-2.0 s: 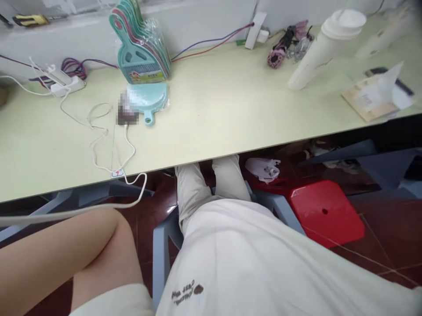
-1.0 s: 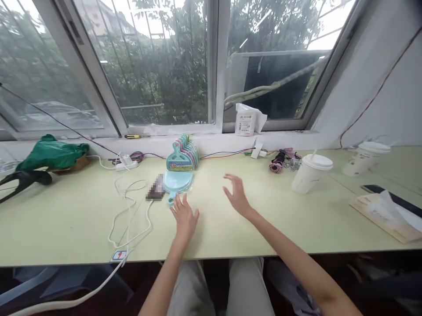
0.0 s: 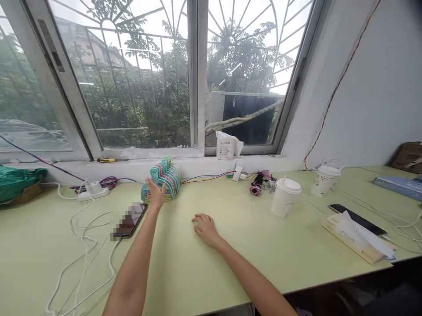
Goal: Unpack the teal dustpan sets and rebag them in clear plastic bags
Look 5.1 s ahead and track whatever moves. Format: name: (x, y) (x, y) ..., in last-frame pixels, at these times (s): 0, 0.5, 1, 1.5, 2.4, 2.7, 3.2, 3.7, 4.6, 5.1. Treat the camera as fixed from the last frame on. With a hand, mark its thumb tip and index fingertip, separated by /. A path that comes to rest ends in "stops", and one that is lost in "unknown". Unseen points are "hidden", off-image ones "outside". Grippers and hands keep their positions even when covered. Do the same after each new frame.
teal dustpan: (151, 191) (154, 192) (158, 192) (158, 192) (155, 192) (175, 191) (196, 215) (185, 206) (194, 207) (205, 202)
teal hand brush with blue bristles: hidden hidden (158, 191) (158, 191) (155, 191) (174, 190) (196, 213) (184, 205) (193, 206) (205, 201)
yellow printed label card: hidden hidden (158, 200) (158, 200) (156, 200) (178, 200) (199, 226) (189, 213) (202, 211) (211, 206)
clear plastic bag: (151, 191) (154, 192) (158, 193) (158, 193) (155, 193) (174, 193) (196, 219) (180, 208) (170, 207) (154, 200)
left hand: (164, 184)/(150, 178) (167, 194)/(159, 183) (169, 217)/(173, 216) (161, 216)/(165, 214) (163, 216)/(169, 214) (168, 215)/(172, 213) (185, 212)/(188, 212) (178, 209)/(173, 205) (157, 206)/(160, 204) (162, 207)/(166, 205)
right hand: (196, 228)/(193, 222) (197, 228)/(193, 223) (198, 229)/(193, 224) (183, 205)/(182, 200) (170, 191)/(171, 190) (188, 183)/(187, 184) (210, 205)/(211, 205) (199, 216)/(197, 216) (206, 207)/(208, 204) (213, 207)/(217, 206)

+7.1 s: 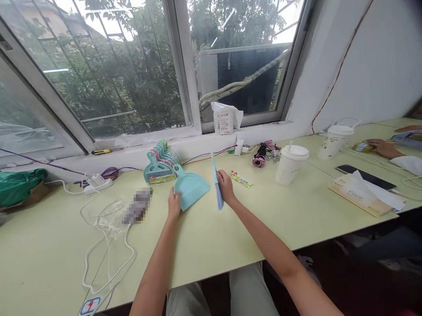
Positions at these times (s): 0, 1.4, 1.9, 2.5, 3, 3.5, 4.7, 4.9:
teal dustpan: (190, 189) (216, 200) (214, 197) (218, 198) (188, 188) (185, 189) (189, 189) (189, 191)
teal hand brush with blue bristles: hidden (215, 201) (213, 197) (214, 202) (188, 188) (185, 189) (188, 189) (189, 191)
yellow printed label card: (241, 179) (241, 179) (241, 179) (241, 179) (236, 179) (224, 183) (239, 194) (240, 196)
left hand: (181, 191)/(180, 186) (209, 206)/(205, 209) (198, 203)/(203, 201) (193, 195)/(197, 189) (183, 190)/(184, 188) (178, 191)/(177, 188) (181, 191)/(182, 188) (182, 191)/(182, 187)

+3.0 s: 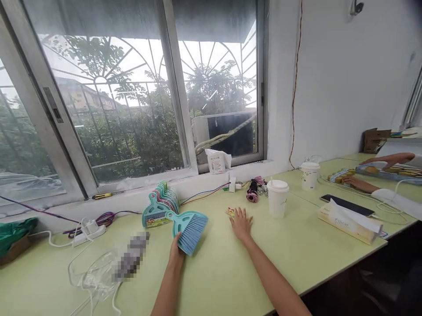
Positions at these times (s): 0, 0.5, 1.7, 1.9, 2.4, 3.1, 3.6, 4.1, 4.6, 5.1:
teal dustpan: (189, 228) (185, 229) (189, 230) (190, 232) (188, 231) (189, 231) (196, 229) (196, 232) (197, 231) (200, 229)
teal hand brush with blue bristles: (189, 228) (185, 229) (189, 230) (189, 232) (188, 231) (188, 231) (194, 229) (195, 230) (195, 229) (198, 227)
yellow printed label card: (235, 216) (224, 221) (240, 232) (242, 235) (230, 237) (220, 225) (203, 232) (203, 235) (203, 236) (205, 232)
left hand: (184, 231)/(185, 229) (179, 231)/(178, 229) (182, 232)/(182, 229) (183, 232)/(183, 228) (181, 232)/(181, 228) (183, 232)/(180, 228) (192, 230)/(192, 228) (196, 235)/(192, 230) (197, 239)/(193, 231) (194, 232)/(192, 228)
right hand: (230, 216)/(230, 211) (220, 229)/(219, 222) (222, 226)/(221, 218) (223, 232)/(221, 222) (227, 232)/(231, 230) (219, 230)/(218, 225) (204, 234)/(203, 225) (204, 239)/(203, 230) (205, 236)/(204, 226) (208, 230)/(212, 223)

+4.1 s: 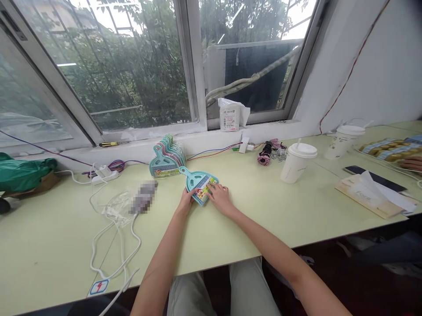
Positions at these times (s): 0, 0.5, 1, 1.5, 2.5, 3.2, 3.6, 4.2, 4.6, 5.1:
teal dustpan: (200, 185) (200, 185) (204, 183) (212, 180) (205, 188) (201, 184) (203, 181) (209, 176) stops
teal hand brush with blue bristles: (198, 183) (199, 183) (202, 182) (211, 178) (203, 187) (200, 183) (202, 179) (208, 175) stops
yellow printed label card: (206, 189) (206, 189) (209, 186) (217, 181) (211, 188) (207, 187) (208, 183) (214, 180) (212, 182) (212, 183)
clear plastic bag: (121, 205) (121, 205) (121, 205) (141, 196) (172, 181) (175, 181) (193, 171) (204, 174) stops
left hand: (199, 188)/(196, 183) (200, 191)/(196, 184) (197, 186)/(195, 182) (167, 194)/(170, 188) (175, 190)/(178, 182) (177, 182)/(164, 178) (188, 181)/(189, 178) (206, 187)/(202, 181) (200, 185)/(197, 182) (200, 186)/(196, 181)
right hand: (207, 192)/(206, 185) (208, 190)/(208, 181) (211, 186)/(216, 179) (219, 182)/(223, 178) (213, 188)/(213, 182) (210, 187)/(211, 184) (211, 185)/(212, 182) (215, 182)/(218, 180) (213, 184)/(217, 182) (219, 179)/(219, 180)

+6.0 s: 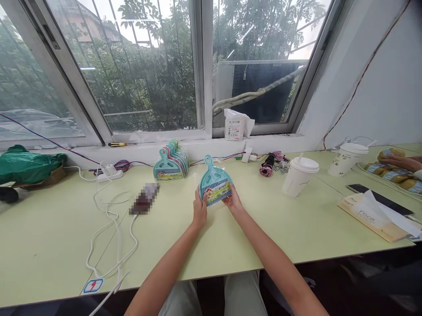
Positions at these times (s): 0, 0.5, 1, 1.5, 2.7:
teal dustpan: (215, 184) (211, 180) (217, 177) (205, 185) (211, 190)
teal hand brush with blue bristles: (214, 183) (210, 179) (216, 175) (204, 183) (210, 188)
yellow printed label card: (218, 192) (214, 185) (219, 183) (207, 190) (211, 194)
clear plastic bag: (214, 184) (210, 180) (215, 177) (204, 185) (211, 191)
left hand: (205, 193)/(202, 185) (209, 194)/(201, 186) (212, 198)/(217, 194) (200, 193)/(197, 189) (201, 201)/(203, 193)
right hand: (229, 184)/(225, 186) (219, 189)/(221, 187) (223, 187)/(226, 185) (215, 192)/(216, 192) (228, 182)/(230, 173)

